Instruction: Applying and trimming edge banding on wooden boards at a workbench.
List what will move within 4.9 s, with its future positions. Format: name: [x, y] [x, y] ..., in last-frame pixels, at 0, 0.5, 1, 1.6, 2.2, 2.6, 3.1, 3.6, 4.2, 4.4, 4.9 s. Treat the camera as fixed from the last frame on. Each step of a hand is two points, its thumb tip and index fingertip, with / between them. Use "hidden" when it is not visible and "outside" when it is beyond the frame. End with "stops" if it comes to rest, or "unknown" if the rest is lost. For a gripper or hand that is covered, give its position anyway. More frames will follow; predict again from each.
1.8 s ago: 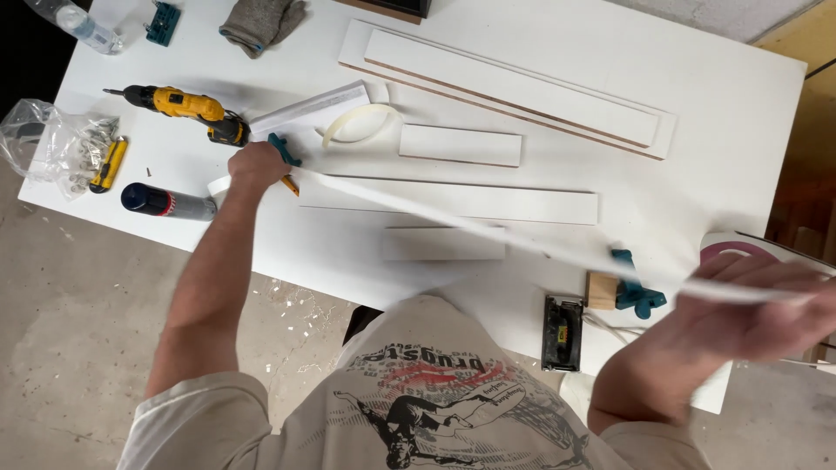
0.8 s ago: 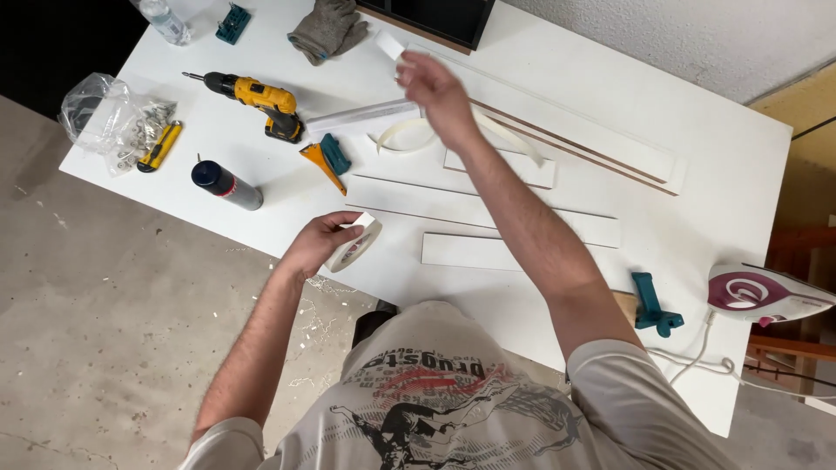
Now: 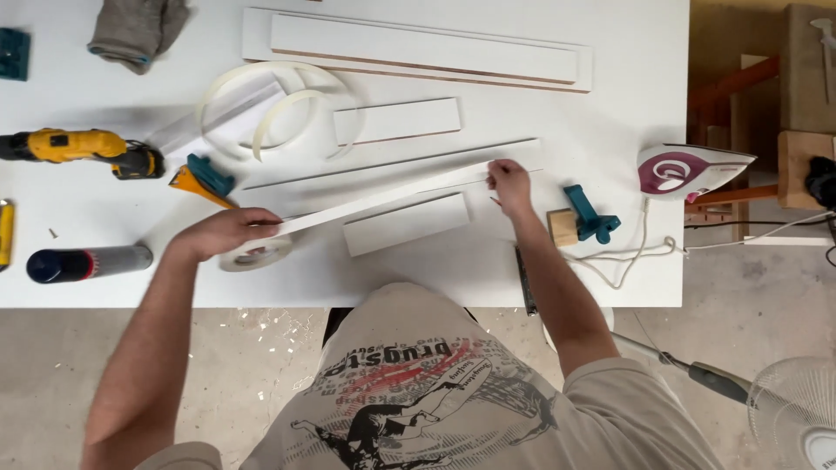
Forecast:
white edge banding roll: [256, 252] [191, 221] [162, 221] [168, 218] [148, 202] [204, 214] [236, 280] [296, 278] [342, 262] [342, 258] [323, 282]
long edge banding strip: [389, 195] [385, 181] [388, 173] [391, 170] [417, 239] [446, 171] [492, 62] [281, 87] stops
left hand: [279, 228]/[281, 227] [236, 208]/[226, 217] [228, 200]/[211, 202] [222, 189]/[215, 195] [205, 176]/[201, 174] [194, 202]/[198, 200] [225, 265]/[226, 246] [303, 286]/[294, 275] [225, 246]/[202, 228] [234, 331]/[200, 311] [297, 287]/[292, 278]
right hand: [491, 165]/[489, 165] [543, 145]/[539, 146] [542, 141]/[540, 144] [543, 141]/[543, 144] [668, 235]/[663, 231] unknown

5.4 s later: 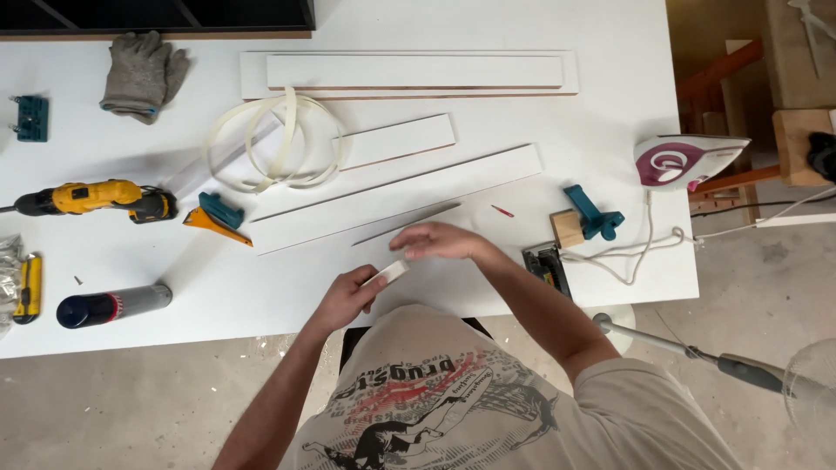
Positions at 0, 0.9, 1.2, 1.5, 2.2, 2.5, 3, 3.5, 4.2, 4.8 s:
white edge banding roll: [387, 275] [358, 285] [354, 283] [358, 280] [351, 274] [348, 276] [350, 280] [325, 297] [307, 338] [317, 306]
long narrow white board: [414, 70] [444, 59] [428, 152] [413, 186] [415, 180] [415, 180] hidden hidden hidden hidden
long wide white board: [410, 91] [410, 91] [410, 91] [410, 91] [416, 72] [423, 65] [418, 150] [424, 188] [414, 193] [414, 193]
short edge banding strip: hidden hidden hidden hidden hidden hidden hidden hidden [295, 274] [294, 236]
left hand: [386, 279]/[382, 292] [357, 285]/[352, 311] [355, 282]/[357, 299] [357, 281]/[359, 298] [350, 276]/[347, 299] [347, 277]/[345, 300] [347, 279]/[352, 297] [315, 294]/[328, 303] [297, 291]/[285, 294] [305, 268]/[310, 270]
right hand: [404, 254]/[393, 243] [445, 90]/[444, 48] [441, 175]/[433, 132] [424, 210]/[416, 173] [415, 105]/[407, 51] [420, 93]/[400, 52] [428, 180]/[401, 147] [428, 218]/[402, 193] [302, 235]/[299, 233] [286, 200]/[288, 198]

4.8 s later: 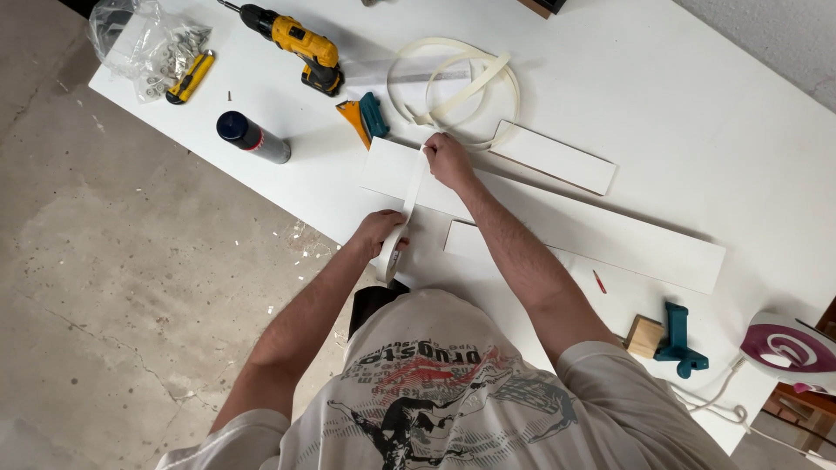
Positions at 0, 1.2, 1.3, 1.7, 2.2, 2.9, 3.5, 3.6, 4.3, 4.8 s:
white edge banding roll: [391, 253] [386, 244] [391, 240] [399, 252] [412, 247] [410, 248] [410, 253] [408, 257] [399, 253] [395, 251]
short edge banding strip: [414, 184] [404, 212] [403, 224] [454, 202] [429, 224] [454, 206] [489, 185] stops
left hand: [405, 217]/[403, 219] [401, 208]/[399, 212] [401, 206]/[400, 210] [421, 232]/[424, 232] [423, 235]/[425, 233] [420, 236]/[422, 236] [417, 221]/[420, 222] [414, 218]/[418, 223] [413, 217]/[411, 217] [410, 214]/[409, 217]
right hand: [427, 148]/[428, 147] [408, 204]/[409, 201] [402, 245]/[403, 246] [483, 180]/[475, 187] [438, 212]/[440, 222] [459, 205]/[459, 212] [441, 214]/[439, 213] [420, 224]/[418, 222] [433, 151]/[430, 154] [435, 157]/[433, 159]

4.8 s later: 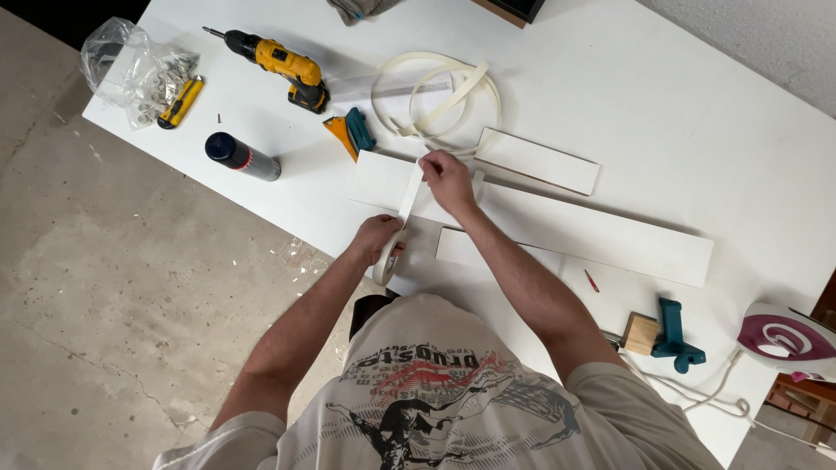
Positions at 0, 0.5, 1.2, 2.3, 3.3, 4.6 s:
white edge banding roll: [388, 257] [413, 249] [404, 258] [423, 251] [341, 183] [329, 161]
short edge banding strip: [410, 195] [453, 207] [469, 231] [552, 161] stops
long edge banding strip: hidden hidden hidden hidden [498, 214] [524, 199]
left hand: [401, 221]/[401, 224] [425, 235]/[431, 238] [413, 251]/[415, 256] [422, 250]/[433, 240] [368, 189]/[357, 184] [347, 155]/[342, 164]
right hand: [422, 163]/[420, 165] [477, 185]/[474, 187] [495, 225]/[491, 223] [498, 183]/[499, 175] [709, 251]/[708, 245] [717, 253]/[718, 249]

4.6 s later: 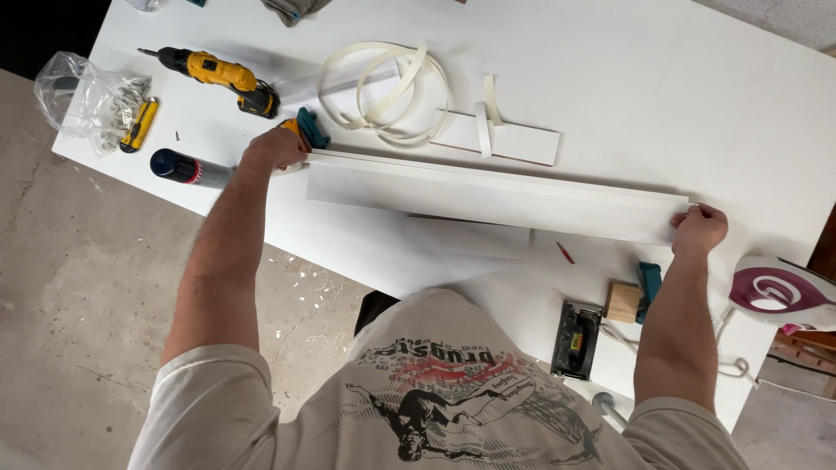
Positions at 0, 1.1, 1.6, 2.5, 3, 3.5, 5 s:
white edge banding roll: [283, 164] [225, 157] [284, 165] [348, 234] [389, 245] [386, 244] [292, 161]
long edge banding strip: [496, 179] [521, 173] [611, 159] [459, 94] [396, 44] stops
long edge banding strip: hidden hidden hidden hidden hidden [453, 222] [508, 179]
left hand: [301, 157]/[297, 166] [277, 139]/[271, 140] [317, 152]/[317, 151] [349, 212]/[353, 208] [398, 247]/[399, 231] [401, 233]/[409, 224] [305, 157]/[300, 162]
right hand: [699, 211]/[700, 206] [818, 250]/[830, 275] unknown

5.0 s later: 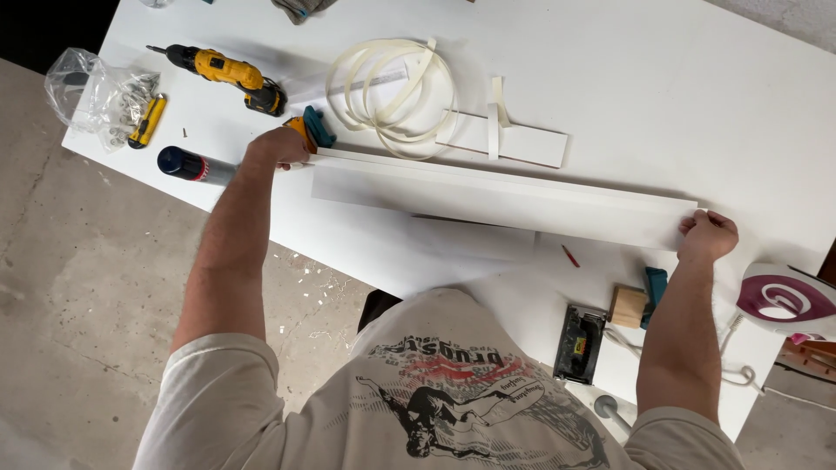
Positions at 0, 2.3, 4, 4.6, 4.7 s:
white edge banding roll: [290, 162] [341, 190] hidden outside outside
long edge banding strip: [504, 183] [633, 55] [512, 58] stops
left hand: [303, 158]/[298, 163] [338, 177]/[346, 162] outside [446, 223]/[468, 171] [443, 222]/[470, 170]
right hand: [700, 216]/[710, 215] [721, 9]/outside [421, 274]/[416, 276] [506, 233]/[509, 188] [512, 231]/[509, 177]

